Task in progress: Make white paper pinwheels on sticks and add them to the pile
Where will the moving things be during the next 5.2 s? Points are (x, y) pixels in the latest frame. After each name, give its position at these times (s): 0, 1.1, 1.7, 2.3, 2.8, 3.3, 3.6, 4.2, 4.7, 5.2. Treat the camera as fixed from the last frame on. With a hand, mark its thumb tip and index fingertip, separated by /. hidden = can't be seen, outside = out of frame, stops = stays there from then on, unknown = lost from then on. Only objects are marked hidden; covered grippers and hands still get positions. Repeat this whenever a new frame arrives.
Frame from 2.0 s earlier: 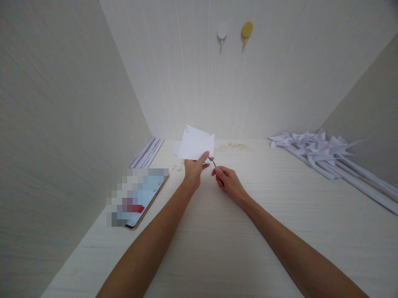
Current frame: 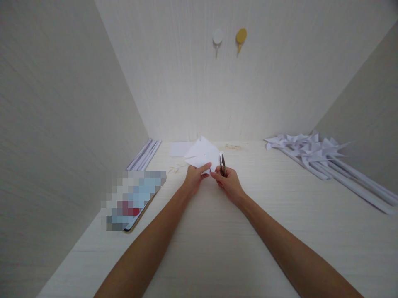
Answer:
white paper square with diagonal cuts: (204, 154) (207, 154) (203, 155) (202, 155) (206, 155) (205, 155) (205, 157) (205, 155) (200, 153) (191, 149)
small metal thread snips: (223, 167) (241, 163) (223, 166) (227, 166) (227, 166) (227, 164) (228, 164) (228, 164) (226, 165) (212, 169)
left hand: (212, 164)/(210, 161) (212, 162)/(208, 158) (211, 162)/(206, 158) (212, 162)/(207, 159) (213, 164)/(209, 161) (215, 164)/(211, 160) (215, 164)/(211, 162) (215, 164)/(210, 158) (210, 161)/(206, 158) (203, 154)/(199, 154)
right hand: (210, 172)/(217, 175) (226, 161)/(228, 163) (213, 168)/(216, 175) (212, 171)/(213, 172) (211, 170)/(215, 173) (215, 166)/(219, 172) (215, 167)/(219, 171) (215, 166)/(218, 171) (216, 165)/(216, 169) (212, 168)/(206, 173)

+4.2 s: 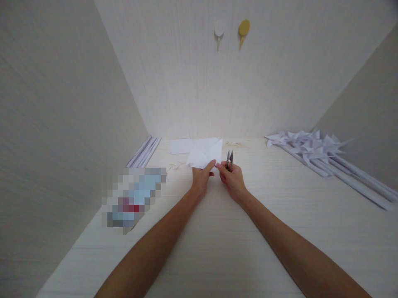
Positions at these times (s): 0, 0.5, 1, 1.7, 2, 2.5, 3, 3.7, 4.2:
white paper square with diagonal cuts: (206, 152) (201, 150) (192, 146) (196, 145) (196, 145) (196, 145) (187, 149) (194, 148) (194, 149)
small metal thread snips: (229, 161) (227, 162) (213, 166) (214, 165) (214, 164) (214, 165) (220, 159) (222, 149) (221, 148)
left hand: (216, 161)/(211, 155) (211, 158)/(207, 155) (204, 151)/(200, 151) (206, 153)/(205, 152) (206, 153)/(205, 152) (206, 153)/(205, 151) (199, 154)/(197, 153) (204, 155)/(204, 155) (204, 156)/(202, 157)
right hand: (216, 164)/(219, 169) (217, 162)/(217, 166) (213, 165)/(206, 171) (215, 165)/(212, 174) (214, 166)/(212, 174) (215, 165)/(211, 174) (219, 164)/(216, 164) (224, 150)/(221, 152) (221, 150)/(218, 146)

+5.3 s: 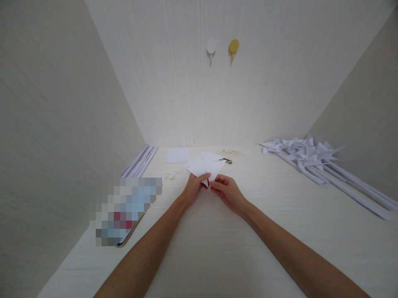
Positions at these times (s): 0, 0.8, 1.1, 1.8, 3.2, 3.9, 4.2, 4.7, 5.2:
white paper square with diagonal cuts: (207, 166) (204, 164) (208, 166) (214, 159) (211, 161) (210, 160) (213, 162) (213, 162) (208, 162)
left hand: (211, 175)/(208, 174) (212, 173)/(208, 174) (202, 167)/(202, 166) (211, 174)/(210, 172) (214, 173)/(213, 170) (214, 173)/(213, 171) (217, 175)/(214, 172) (215, 174)/(214, 171) (205, 169)/(203, 168)
right hand: (209, 183)/(211, 184) (210, 178)/(213, 186) (212, 179)/(217, 186) (223, 169)/(224, 177) (208, 184)/(212, 182) (207, 184)/(211, 182) (211, 180)/(214, 185) (210, 182)/(212, 183) (219, 173)/(222, 176)

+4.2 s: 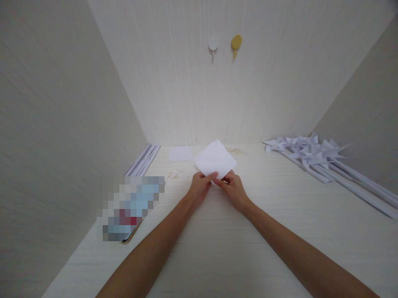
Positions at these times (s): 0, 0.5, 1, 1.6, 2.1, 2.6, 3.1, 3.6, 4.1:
white paper square with diagonal cuts: (216, 161) (215, 160) (210, 160) (211, 168) (208, 164) (203, 164) (204, 162) (210, 162) (214, 162)
left hand: (219, 174)/(217, 170) (218, 172)/(217, 169) (208, 167)/(205, 166) (212, 169)/(210, 163) (213, 169)/(207, 159) (205, 167)/(201, 160) (207, 166)/(202, 158) (213, 169)/(209, 158) (215, 171)/(213, 167)
right hand: (214, 178)/(216, 183) (212, 180)/(215, 181) (222, 171)/(224, 174) (227, 167)/(229, 171) (211, 180)/(214, 184) (211, 181)/(212, 184) (212, 179)/(213, 180) (211, 182)/(211, 184) (228, 166)/(231, 170)

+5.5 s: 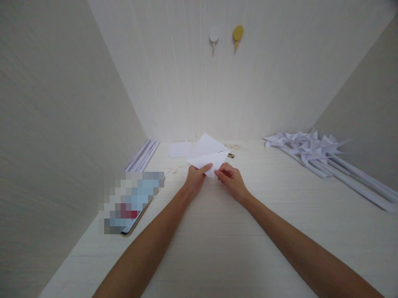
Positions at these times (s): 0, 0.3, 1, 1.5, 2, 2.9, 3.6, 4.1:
white paper square with diagonal cuts: (208, 155) (206, 158) (208, 159) (214, 162) (219, 163) (216, 168) (216, 168) (213, 166)
left hand: (213, 163)/(209, 155) (204, 159)/(200, 153) (207, 161)/(204, 155) (216, 165)/(213, 159) (217, 168)/(217, 165) (216, 171)/(215, 170) (216, 173)/(214, 169) (214, 168)/(212, 165)
right hand: (214, 172)/(217, 177) (213, 174)/(217, 179) (213, 176)/(213, 175) (219, 167)/(220, 170) (221, 167)/(222, 169) (219, 169)/(219, 172) (218, 170)/(218, 172) (218, 169)/(225, 159)

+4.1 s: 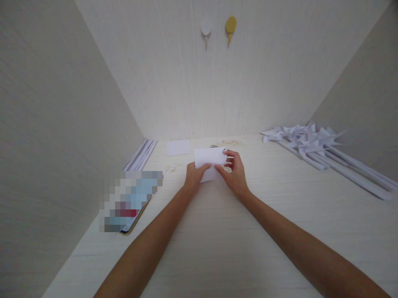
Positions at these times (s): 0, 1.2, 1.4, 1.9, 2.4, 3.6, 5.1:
white paper square with diagonal cuts: (210, 162) (210, 167) (210, 168) (202, 160) (206, 158) (213, 160) (213, 175)
left hand: (212, 165)/(210, 162) (213, 166)/(211, 161) (211, 168)/(210, 162) (200, 159)/(198, 154) (207, 161)/(205, 158) (214, 164)/(213, 163) (212, 176)/(211, 172)
right hand: (215, 166)/(222, 155) (214, 168)/(214, 168) (214, 169)/(214, 169) (212, 175)/(209, 171) (213, 168)/(214, 168) (216, 164)/(220, 170) (214, 175)/(220, 160)

